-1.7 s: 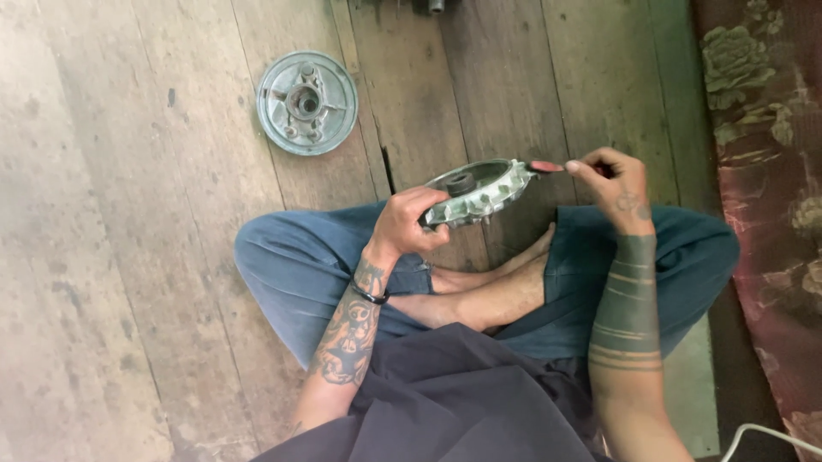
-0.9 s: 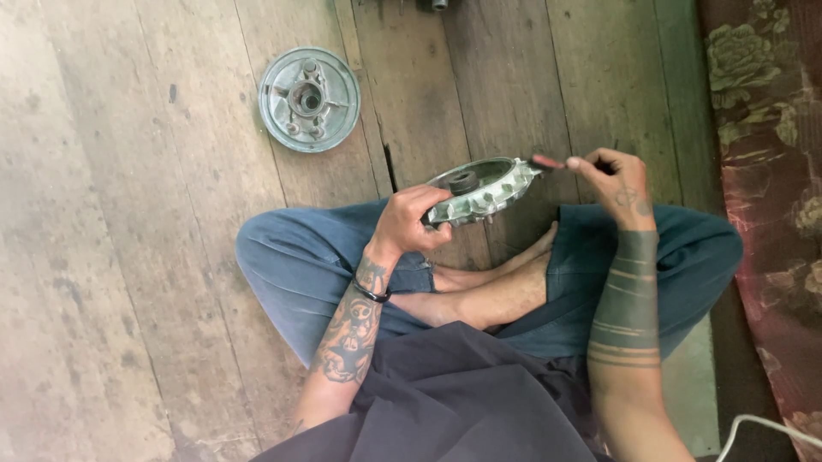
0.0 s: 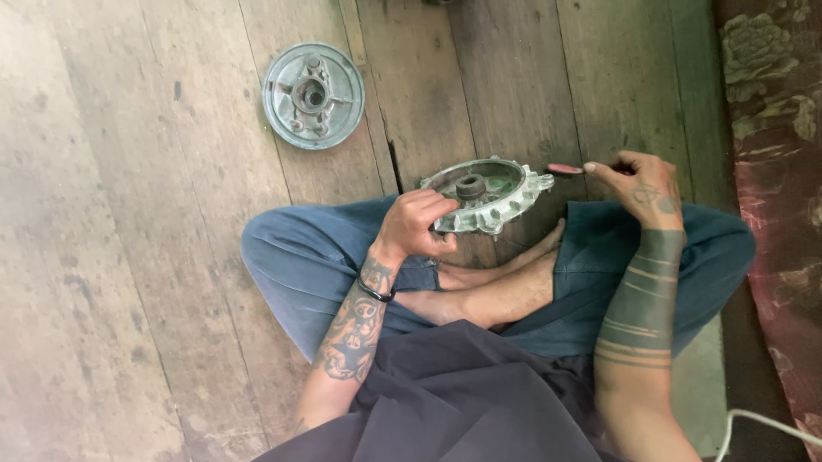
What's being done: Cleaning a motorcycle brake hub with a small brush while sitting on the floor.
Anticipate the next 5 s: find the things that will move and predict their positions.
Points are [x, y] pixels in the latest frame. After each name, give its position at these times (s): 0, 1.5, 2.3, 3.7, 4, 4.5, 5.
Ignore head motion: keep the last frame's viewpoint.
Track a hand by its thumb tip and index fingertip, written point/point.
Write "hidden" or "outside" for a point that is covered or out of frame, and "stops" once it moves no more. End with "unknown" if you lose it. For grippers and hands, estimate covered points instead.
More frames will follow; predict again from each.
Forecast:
ribbed silver brake hub: [483, 195] [480, 215] [479, 216] [468, 158] [418, 154] [422, 159] [429, 161]
red toothbrush: [581, 171] [518, 175] [516, 199] [550, 146] [542, 144] [537, 146] [535, 147]
left hand: [454, 232]/[454, 207] [469, 263]/[476, 238] [470, 269]/[471, 249] [445, 200]/[438, 172] [376, 164]/[368, 143] [406, 164]/[375, 161] [412, 168]/[378, 175]
right hand: [590, 168]/[609, 177] [524, 177]/[538, 168] [528, 204]/[531, 197] [561, 155]/[566, 151] [557, 155]/[561, 149] [552, 156]/[557, 150] [550, 155]/[554, 150]

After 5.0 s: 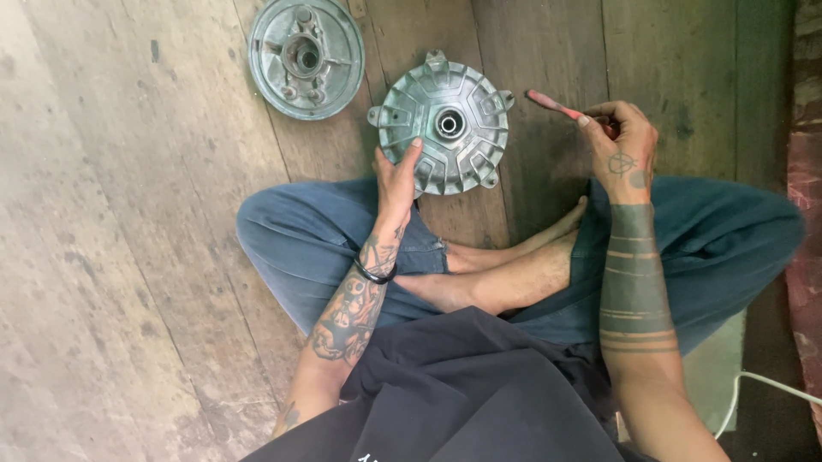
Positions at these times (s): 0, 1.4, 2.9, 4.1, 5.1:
ribbed silver brake hub: [443, 127] [484, 119] [491, 116] [494, 113] [497, 117]
red toothbrush: [566, 110] [576, 105] [578, 104] [568, 106] [550, 116]
left hand: [424, 138]/[387, 141] [487, 161]/[487, 126] [498, 150]/[479, 130] [524, 126]/[490, 119] [438, 162]/[435, 126]
right hand: [584, 120]/[589, 115] [590, 118]/[597, 110] [595, 118]/[600, 110] [584, 118]/[591, 112] [561, 125]/[568, 116]

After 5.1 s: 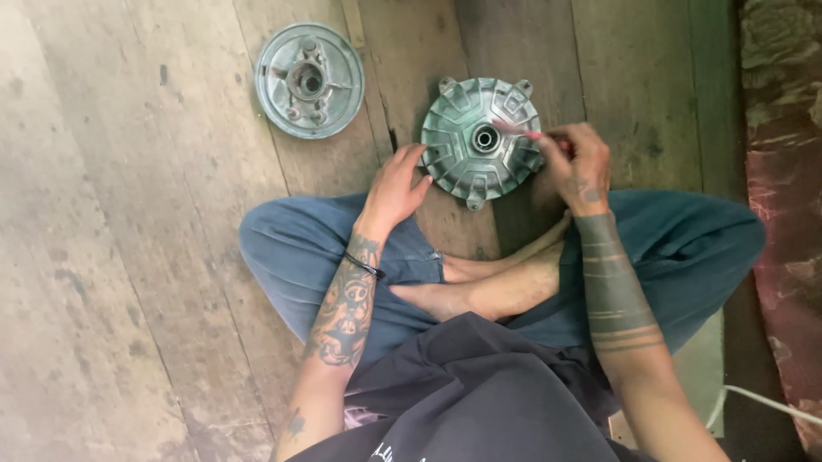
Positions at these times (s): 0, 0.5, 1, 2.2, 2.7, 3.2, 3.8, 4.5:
red toothbrush: [530, 135] [533, 139] [550, 145] [517, 166] [508, 182] [487, 205] [507, 197] [548, 180]
left hand: [429, 177]/[426, 145] [425, 169]/[425, 151] [418, 160]/[423, 151] [420, 161]/[422, 151] [419, 160]/[421, 149] [418, 160]/[422, 151] [416, 161]/[416, 149] [427, 161]/[420, 151]
right hand: [540, 143]/[546, 135] [543, 148]/[549, 141] [559, 155]/[568, 149] [531, 172]/[535, 164] [520, 189]/[525, 178] [496, 208]/[502, 201] [518, 200]/[521, 194] [557, 187]/[568, 175]

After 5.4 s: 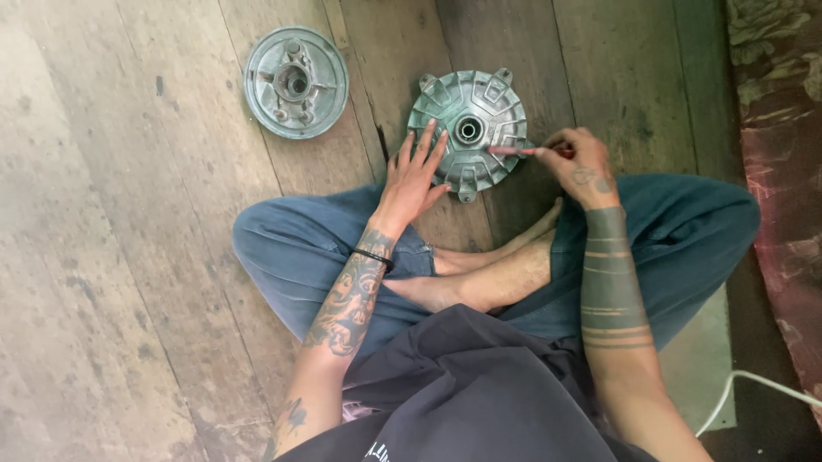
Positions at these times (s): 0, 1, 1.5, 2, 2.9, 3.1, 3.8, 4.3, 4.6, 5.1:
red toothbrush: [528, 151] [520, 151] [527, 143] [531, 137] [511, 154] [524, 142] [516, 157] [526, 146] [517, 160] [537, 141]
left hand: [449, 184]/[446, 132] [432, 176]/[440, 129] [432, 177]/[440, 129] [431, 174]/[439, 129] [436, 177]/[441, 132] [433, 174]/[442, 132] [435, 174]/[447, 137] [433, 174]/[451, 143] [435, 174]/[452, 143] [403, 166]/[403, 158]
right hand: [540, 155]/[546, 148] [535, 152]/[546, 147] [541, 146]/[553, 143] [541, 143]/[554, 139] [524, 151]/[535, 148] [536, 149]/[548, 144] [530, 158]/[539, 151] [540, 144]/[551, 144] [530, 157]/[542, 152] [551, 141]/[566, 141]

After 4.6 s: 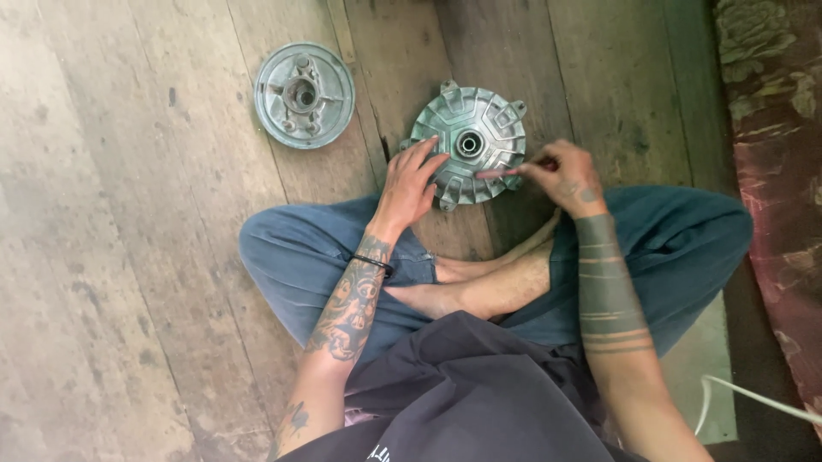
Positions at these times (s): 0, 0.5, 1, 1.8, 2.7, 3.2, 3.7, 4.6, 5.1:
red toothbrush: [512, 172] [531, 155] [531, 151] [511, 170] [521, 151] [512, 153] [511, 158] [514, 155] [507, 162]
left hand: [433, 185]/[450, 155] [402, 178]/[402, 170] [400, 168]/[396, 152] [405, 165]/[399, 144] [405, 166]/[396, 144] [433, 177]/[425, 149] [423, 180]/[419, 146] [422, 174]/[420, 150] [423, 170]/[420, 146]
right hand: [525, 169]/[536, 165] [545, 154]/[560, 154] [545, 150]/[559, 150] [523, 167]/[534, 164] [533, 151]/[548, 147] [524, 151]/[539, 143] [516, 158]/[541, 150] [525, 154]/[542, 160] [516, 159]/[537, 163]

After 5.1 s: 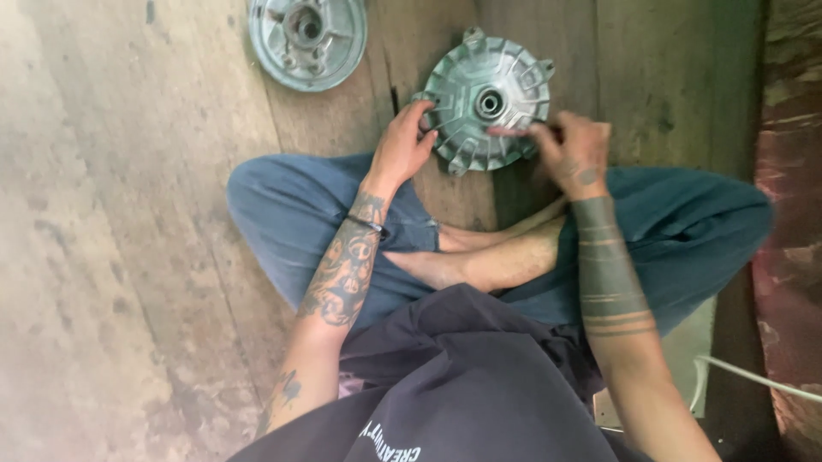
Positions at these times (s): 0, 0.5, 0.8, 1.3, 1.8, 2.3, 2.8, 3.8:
red toothbrush: [521, 132] [546, 121] [545, 124] [534, 134] [524, 144] [546, 129] [555, 124] [541, 127]
right hand: [532, 130]/[553, 136] [557, 123]/[579, 134] [552, 123]/[577, 122] [547, 130]/[560, 143] [532, 139]/[552, 146] [553, 128]/[574, 136] [560, 125]/[580, 137] [552, 126]/[564, 142]

